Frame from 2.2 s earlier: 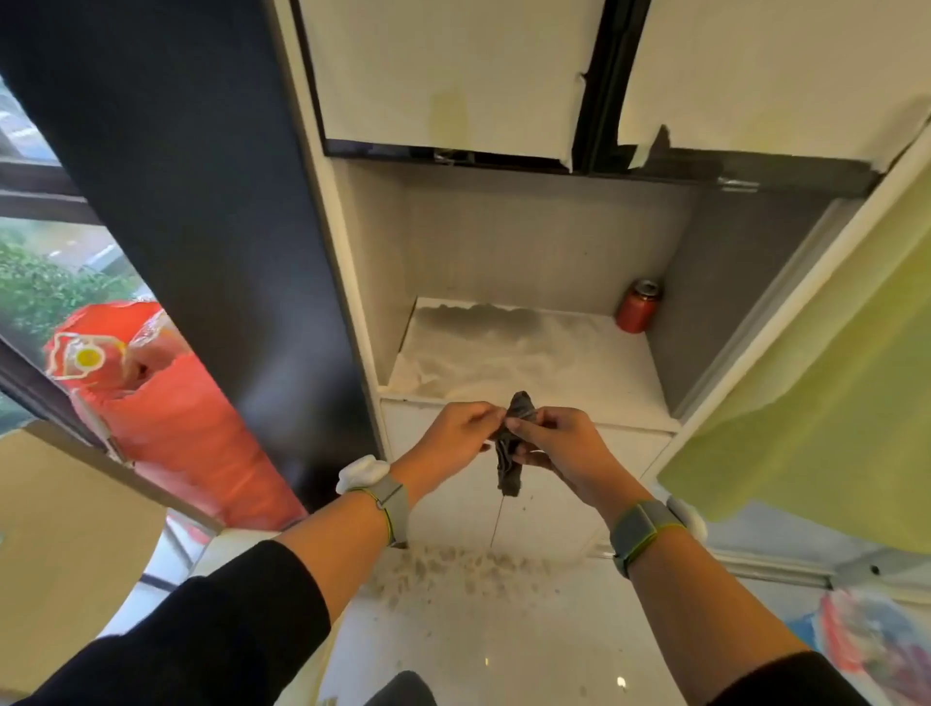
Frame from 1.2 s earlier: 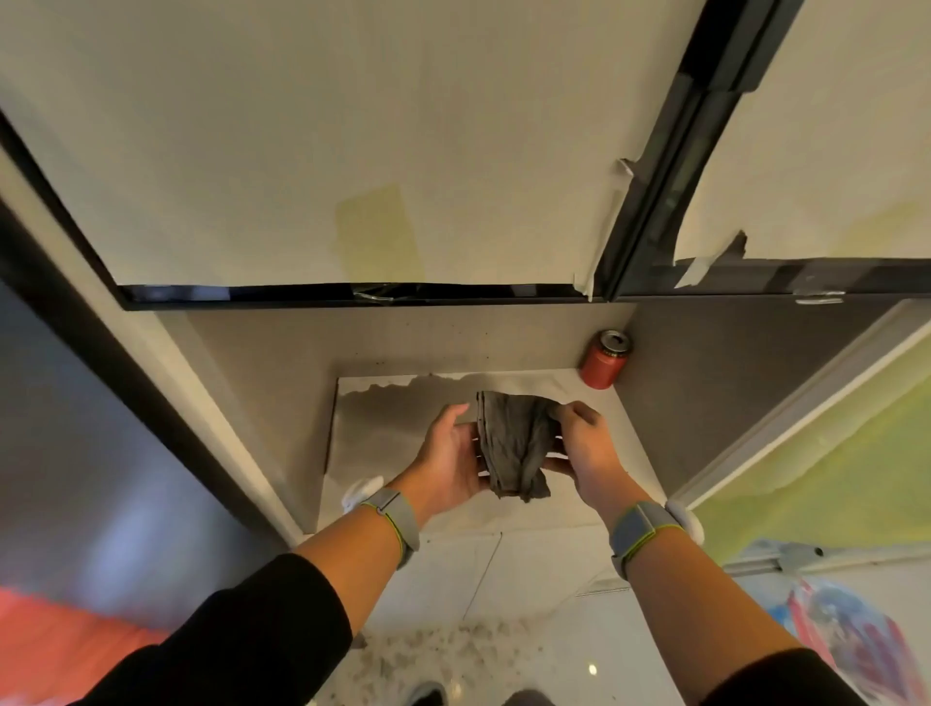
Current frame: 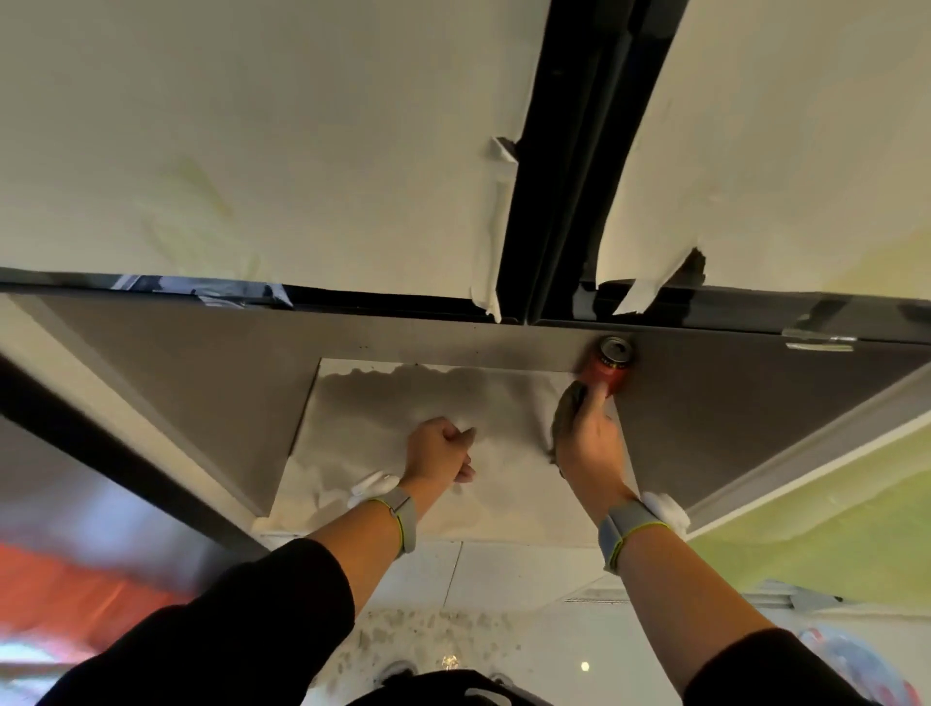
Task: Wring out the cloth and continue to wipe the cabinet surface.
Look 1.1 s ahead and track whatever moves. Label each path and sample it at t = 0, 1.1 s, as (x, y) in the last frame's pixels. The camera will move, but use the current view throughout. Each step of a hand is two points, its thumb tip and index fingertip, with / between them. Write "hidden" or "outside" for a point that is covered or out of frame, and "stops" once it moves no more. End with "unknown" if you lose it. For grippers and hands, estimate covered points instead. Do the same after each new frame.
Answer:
dark gray cleaning cloth: (567, 412) (446, 479)
left hand: (472, 433)/(460, 447) (385, 578)/(380, 583)
right hand: (574, 397)/(578, 398) (419, 514)/(434, 468)

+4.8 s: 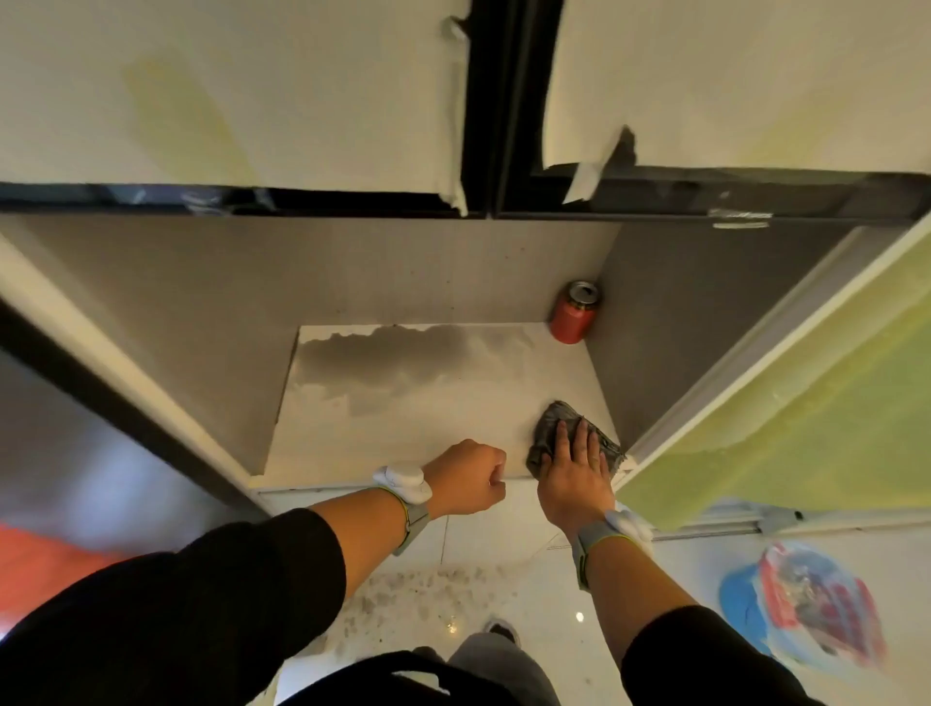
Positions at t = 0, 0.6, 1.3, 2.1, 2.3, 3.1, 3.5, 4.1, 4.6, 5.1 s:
dark gray cleaning cloth: (572, 440) (563, 393) (527, 356) (492, 341) (483, 341) (466, 377) (474, 393) (468, 344) (398, 344) (338, 343)
left hand: (494, 484)/(488, 485) (522, 442)/(511, 449) (458, 422)/(448, 441) (456, 423)/(449, 438) (455, 421)/(447, 436) (453, 440)/(442, 440) (424, 450)/(414, 452) (403, 438)/(396, 450) (373, 417)/(364, 455) (334, 421)/(325, 456)
right hand: (550, 453)/(567, 423) (546, 408)/(551, 377) (506, 372)/(524, 341) (484, 362)/(476, 329) (478, 364)/(464, 333) (465, 402)/(449, 369) (464, 413)/(457, 381) (456, 359)/(453, 331) (400, 364)/(383, 333) (345, 363)/(324, 337)

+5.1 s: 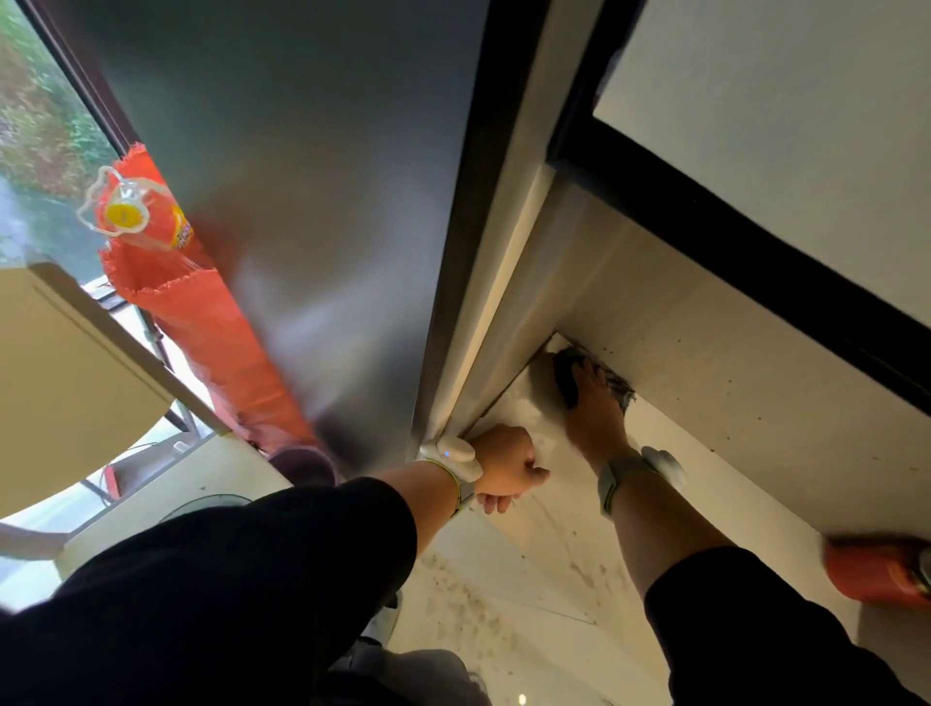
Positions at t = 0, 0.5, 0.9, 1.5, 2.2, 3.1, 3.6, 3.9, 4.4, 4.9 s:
dark gray cleaning cloth: (588, 380) (562, 370) (554, 407) (564, 383) (639, 426) (630, 482) (656, 519) (698, 569) (674, 532) (639, 579)
left hand: (544, 467)/(512, 492) (542, 471)/(507, 489) (529, 475)/(503, 493) (533, 472)/(509, 490) (537, 475)/(517, 497) (539, 474)/(518, 496) (532, 477)/(513, 499) (534, 477)/(513, 498) (535, 478)/(514, 499) (534, 524)/(512, 541)
right hand: (580, 405)/(578, 362) (535, 392)/(533, 367) (544, 432)/(535, 392) (530, 388)/(548, 356) (610, 432)/(636, 403) (600, 491)/(625, 455) (641, 550)/(665, 495) (677, 595)/(704, 568) (651, 553)/(655, 500) (613, 605)/(611, 552)

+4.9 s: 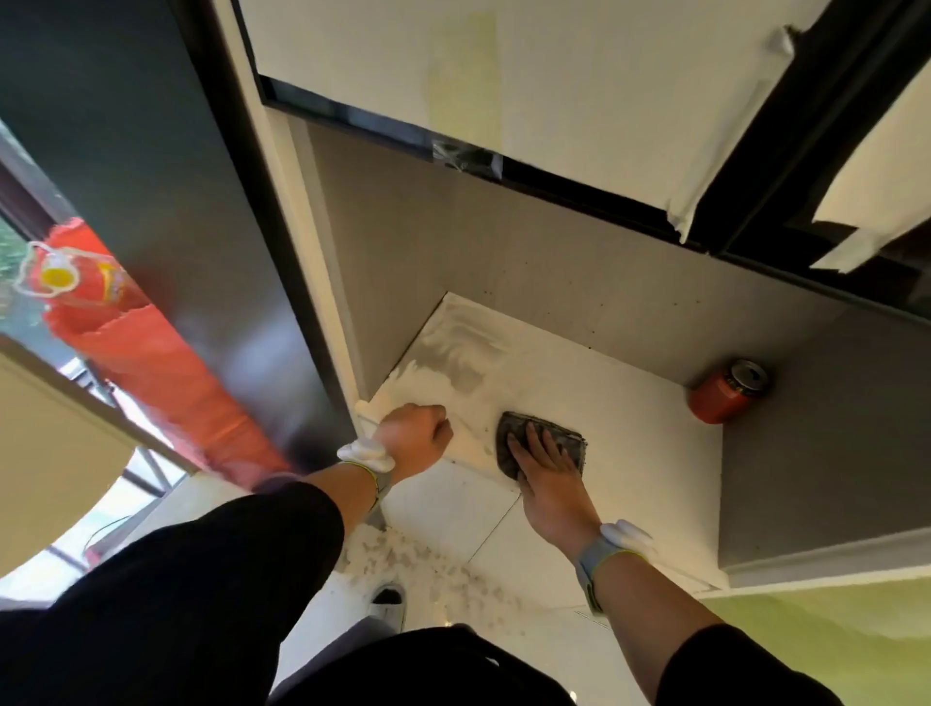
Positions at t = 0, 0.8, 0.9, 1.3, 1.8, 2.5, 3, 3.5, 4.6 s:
dark gray cleaning cloth: (538, 444) (427, 407) (426, 400) (425, 378) (421, 372) (435, 350) (450, 324) (456, 314) (509, 336)
left hand: (445, 422)/(429, 438) (369, 450)/(365, 463) (368, 447)/(364, 456) (348, 461)/(348, 455) (356, 459)/(357, 458) (407, 421)/(391, 421) (414, 401)/(404, 394) (414, 405)/(407, 403) (424, 405)/(420, 404)
right hand: (523, 469)/(515, 432) (400, 441)/(403, 400) (399, 431)/(404, 390) (396, 402)/(401, 366) (399, 391)/(407, 353) (409, 361)/(424, 338) (425, 339)/(442, 313) (436, 339)/(448, 300) (497, 352)/(510, 317)

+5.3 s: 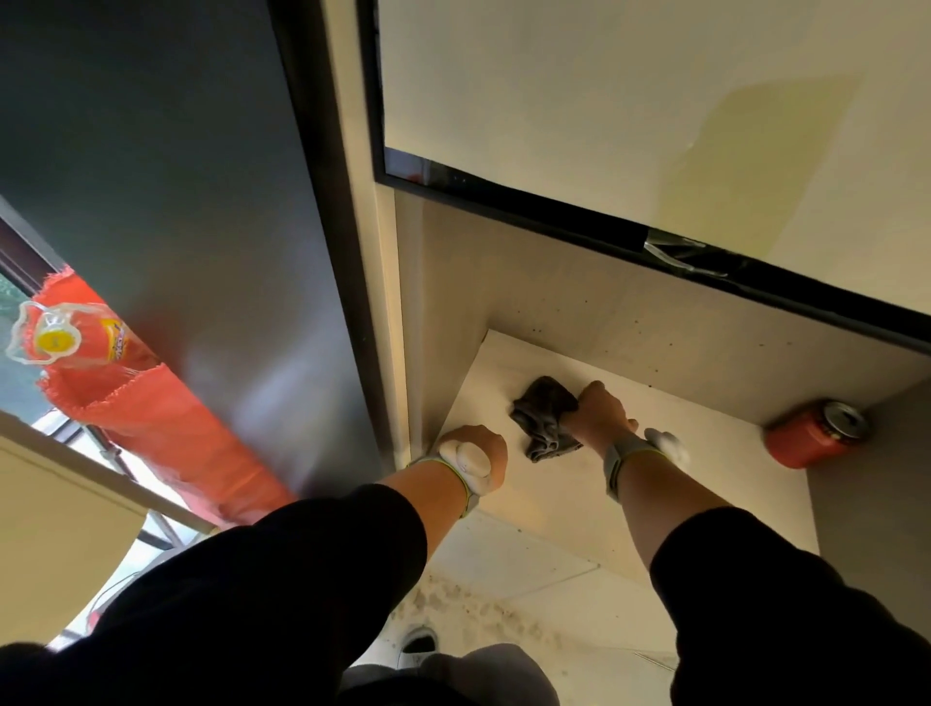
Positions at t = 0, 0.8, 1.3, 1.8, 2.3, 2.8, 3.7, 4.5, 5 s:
dark gray cleaning cloth: (547, 416) (561, 413) (547, 385) (552, 429) (600, 448) (669, 518) (720, 475) (729, 434) (657, 407)
left hand: (486, 455)/(484, 468) (481, 457)/(486, 464) (482, 459)/(479, 471) (495, 458)/(491, 468) (485, 468)/(483, 476) (526, 457)/(517, 467) (616, 470)/(579, 454) (586, 396)/(568, 404) (546, 415)/(548, 411)
right hand: (567, 420)/(581, 410) (565, 404)/(567, 403) (516, 384)/(545, 359) (527, 445)/(540, 408) (572, 456)/(594, 426) (646, 526)/(667, 493) (699, 479)/(714, 447) (709, 443)/(724, 425) (637, 412)/(644, 393)

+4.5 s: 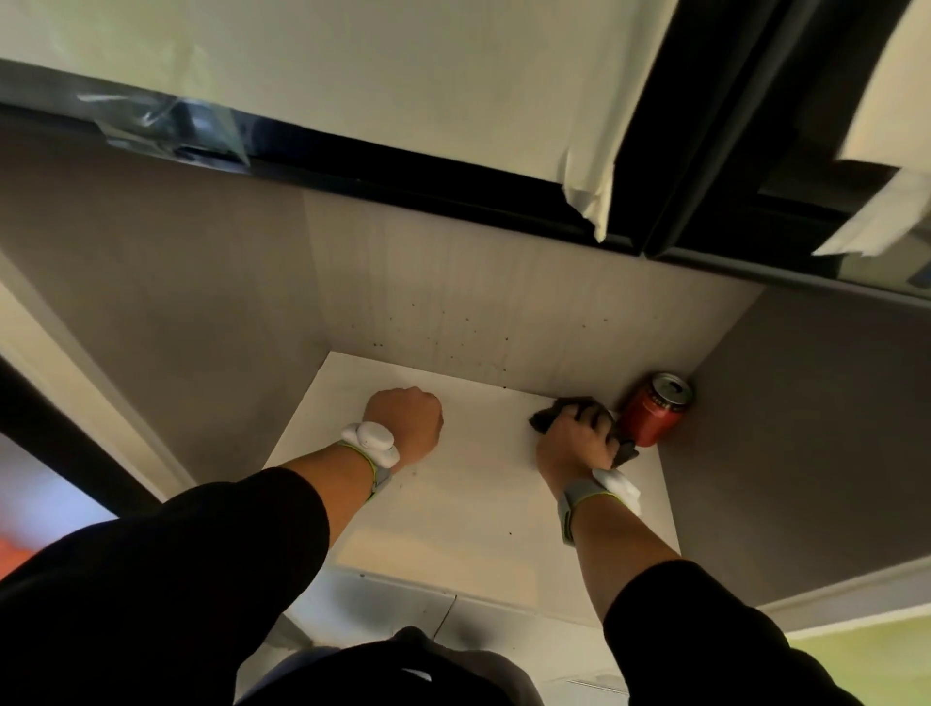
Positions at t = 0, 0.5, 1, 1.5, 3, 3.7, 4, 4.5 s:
dark gray cleaning cloth: (582, 424) (510, 407) (511, 404) (506, 378) (364, 342) (530, 395) (410, 372) (499, 399)
left hand: (432, 407)/(417, 419) (398, 436)/(395, 431) (399, 407)/(400, 403) (395, 421)/(395, 418) (349, 472)/(334, 448) (364, 423)/(346, 418) stops
right hand: (563, 436)/(578, 416) (489, 416)/(497, 396) (497, 410)/(505, 403) (493, 388)/(509, 375) (374, 391)/(358, 345) (494, 421)/(506, 399) (393, 412)/(398, 378) (469, 429)/(489, 408)

